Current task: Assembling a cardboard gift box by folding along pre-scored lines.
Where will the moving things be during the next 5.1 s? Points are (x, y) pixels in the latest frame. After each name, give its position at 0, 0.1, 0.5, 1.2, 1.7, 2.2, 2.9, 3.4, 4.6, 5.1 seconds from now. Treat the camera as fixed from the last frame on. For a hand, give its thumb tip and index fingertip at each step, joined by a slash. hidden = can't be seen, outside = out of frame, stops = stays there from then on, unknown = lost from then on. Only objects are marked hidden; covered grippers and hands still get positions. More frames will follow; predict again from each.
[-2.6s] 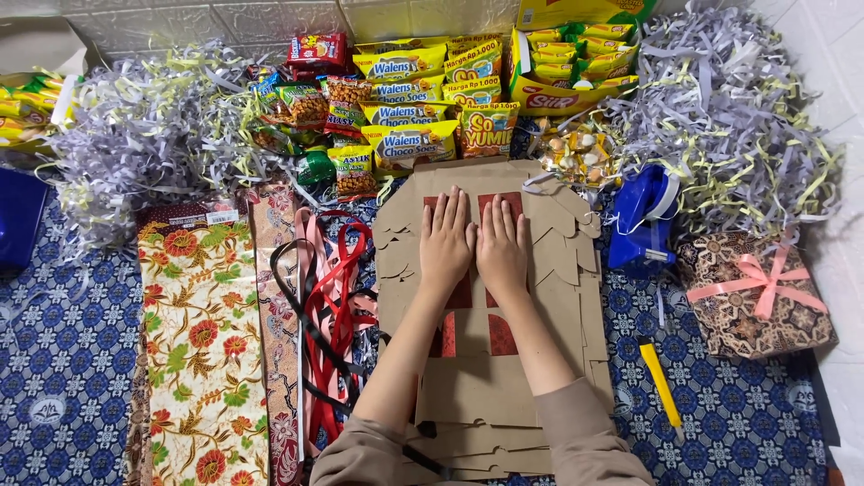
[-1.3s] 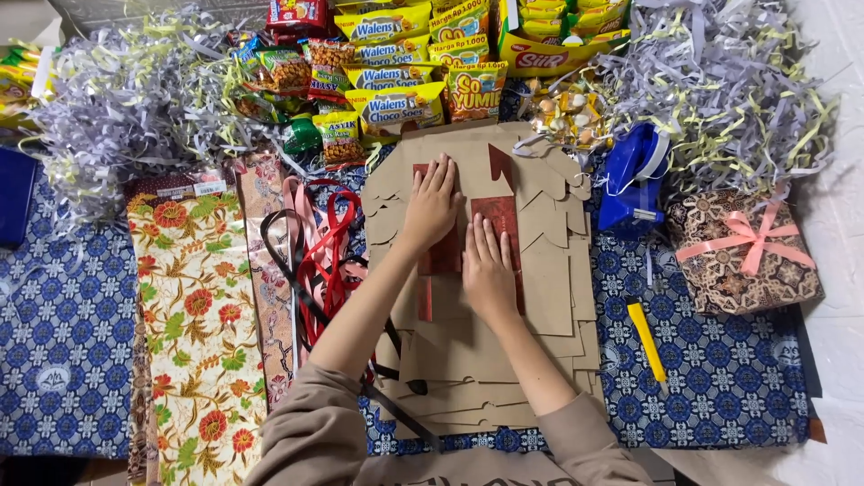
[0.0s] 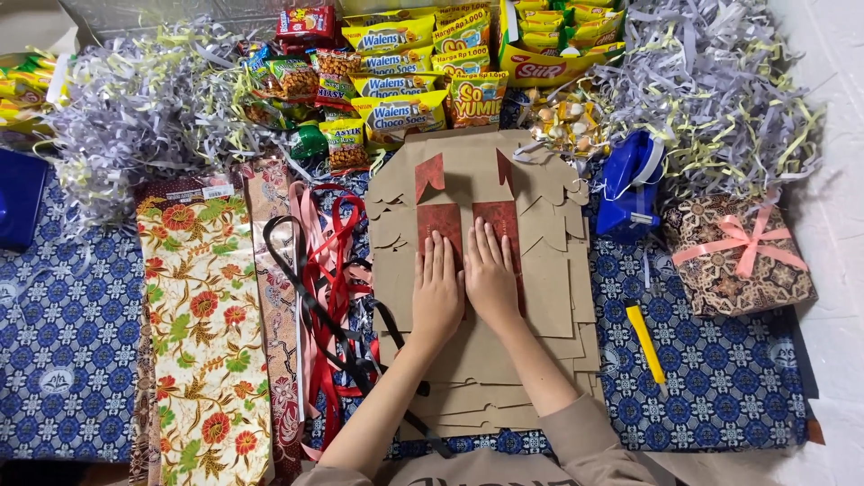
left hand: (462, 272)/(448, 240) (461, 274)/(449, 240) (462, 274)/(447, 240) (462, 273)/(447, 238) (462, 274)/(448, 240) (461, 273)/(448, 240) (462, 273)/(449, 238) (463, 272)/(450, 237) (463, 272)/(450, 237) (462, 275)/(471, 239)
right hand: (466, 258)/(469, 230) (466, 258)/(469, 230) (466, 257)/(470, 229) (465, 258)/(469, 229) (466, 260)/(469, 231) (469, 268)/(469, 238) (470, 274)/(470, 246) stops

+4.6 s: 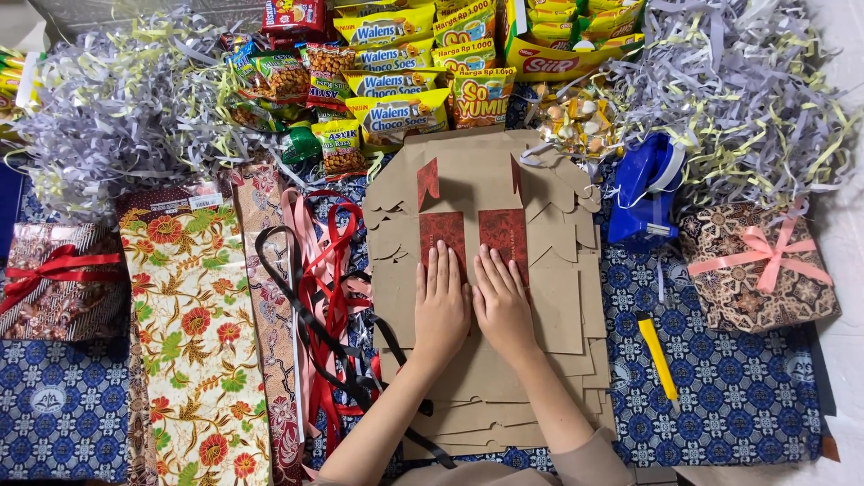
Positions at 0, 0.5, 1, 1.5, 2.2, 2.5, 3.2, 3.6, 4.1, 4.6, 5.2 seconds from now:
left hand: (467, 287)/(453, 251) (466, 290)/(476, 253) (468, 289)/(478, 254) stops
right hand: (474, 288)/(473, 258) (477, 290)/(473, 260) (480, 286)/(488, 253) (480, 302)/(485, 266) (476, 325)/(483, 287) (474, 340)/(483, 299) (479, 369)/(488, 322) (486, 373)/(489, 340) (505, 195)/(523, 165) (464, 210)/(496, 177) (472, 217)/(493, 185)

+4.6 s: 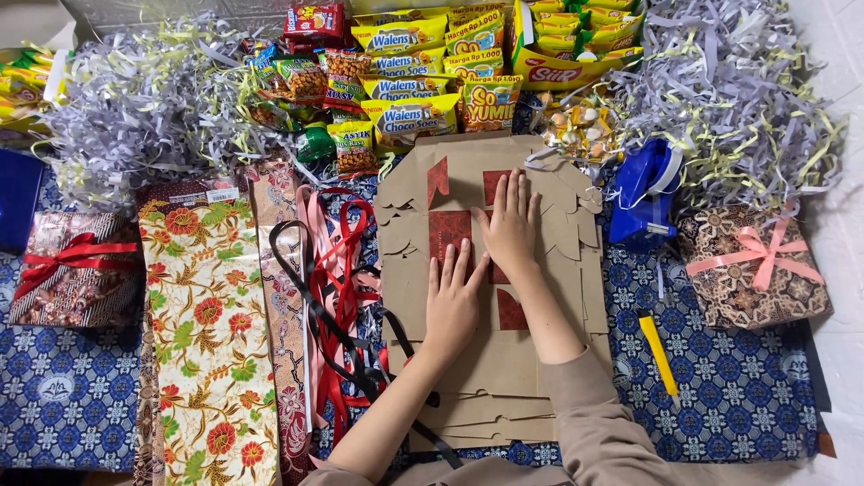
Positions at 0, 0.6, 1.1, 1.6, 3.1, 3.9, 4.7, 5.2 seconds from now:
left hand: (467, 292)/(488, 255) (467, 293)/(487, 255) (467, 291)/(488, 256) (469, 290)/(489, 254) (454, 279)/(441, 240) (412, 272)/(405, 256) (425, 282)/(425, 270) (443, 291)/(438, 272)
right hand: (471, 208)/(502, 177) (479, 215)/(499, 184) (487, 225)/(498, 198) (490, 247)/(498, 218) (491, 286)/(495, 256) (482, 304)/(474, 289) (452, 332)/(446, 298) (453, 323)/(445, 301)

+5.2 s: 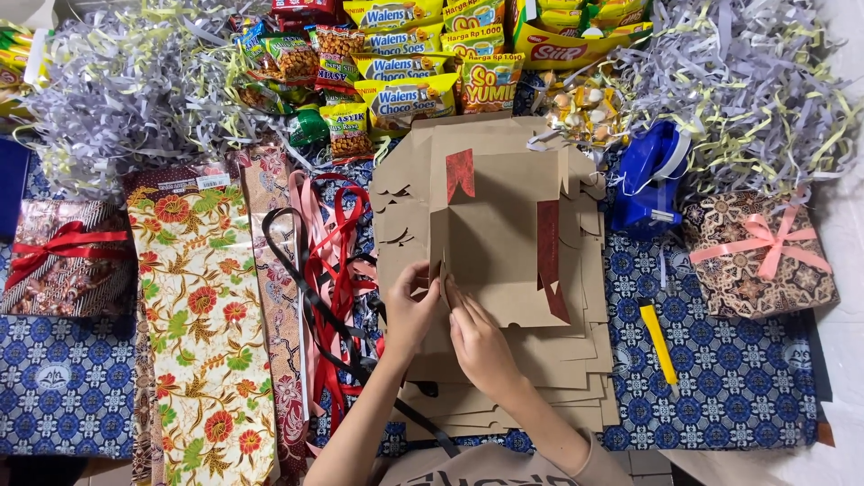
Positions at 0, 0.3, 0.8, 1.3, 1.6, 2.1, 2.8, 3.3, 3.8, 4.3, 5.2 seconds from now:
brown cardboard gift box with red patterned outside: (494, 257) (495, 257) (502, 254) (505, 252) (501, 250) (506, 244) (497, 226) (487, 227) (491, 224) (486, 226) (494, 224)
left hand: (441, 281)/(435, 262) (444, 288)/(441, 267) (457, 293)/(455, 272) (468, 305)/(465, 266) (451, 301)/(440, 261) (454, 295)/(443, 256) (446, 319)/(429, 266) (452, 304)/(437, 272) (446, 294)/(457, 263) (452, 288)/(458, 260) (448, 286)/(459, 260)
right hand: (451, 315)/(442, 293) (452, 313)/(443, 295) (464, 304)/(459, 283) (471, 296)/(461, 281) (458, 296)/(459, 262) (524, 268)/(577, 227) (519, 288)/(551, 230) (531, 285)/(538, 251) (563, 274)/(567, 243) (547, 290)/(547, 267) (565, 278)/(583, 240)

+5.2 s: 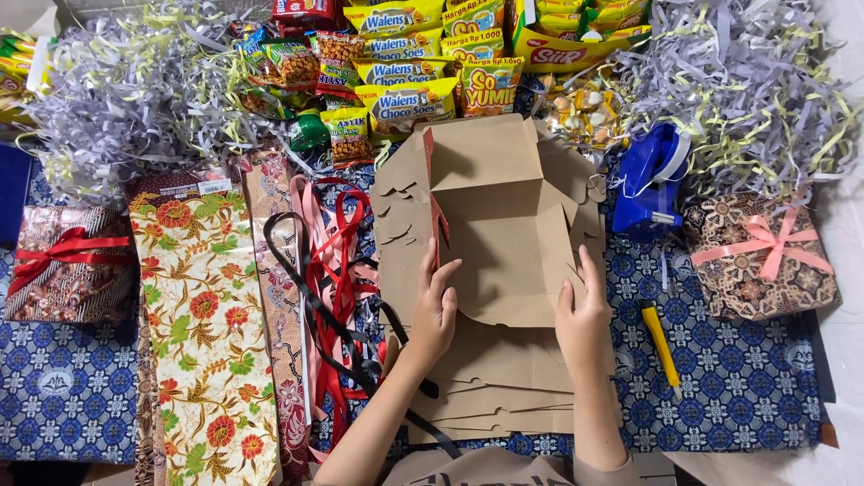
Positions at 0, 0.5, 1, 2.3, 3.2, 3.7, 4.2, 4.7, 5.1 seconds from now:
left hand: (450, 289)/(461, 263) (448, 290)/(459, 263) (448, 289)/(459, 262) (446, 290)/(458, 262) (446, 290)/(457, 262) (444, 290)/(456, 263) (444, 291)/(456, 264) (446, 298)/(456, 276) (444, 298)/(463, 288)
right hand: (568, 281)/(585, 242) (568, 272)/(575, 256) (563, 268)/(572, 257) (553, 265)/(571, 260) (557, 263)/(571, 270) (565, 264)/(571, 246) (562, 265)/(566, 254) (597, 286)/(606, 265) (556, 257)/(543, 242)

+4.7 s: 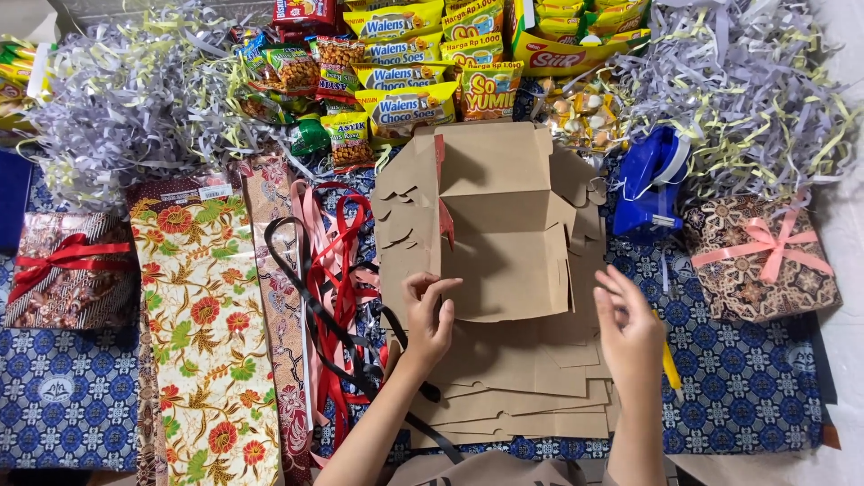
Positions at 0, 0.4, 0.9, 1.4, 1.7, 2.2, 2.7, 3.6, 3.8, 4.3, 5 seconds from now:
left hand: (449, 301)/(458, 279) (447, 302)/(466, 291) (446, 301)/(454, 285) (443, 302)/(444, 284) (444, 299)/(444, 276) (445, 299)/(446, 277) (449, 300)/(449, 265) stops
right hand: (600, 289)/(608, 267) (559, 260)/(546, 246) (455, 241)/(450, 211) (462, 254)/(469, 240) (460, 260)/(466, 249) (457, 274)/(461, 272) (459, 290)/(454, 291) (588, 261)/(584, 231) (601, 268)/(581, 243) (599, 237)/(588, 239) (588, 244)/(609, 212)

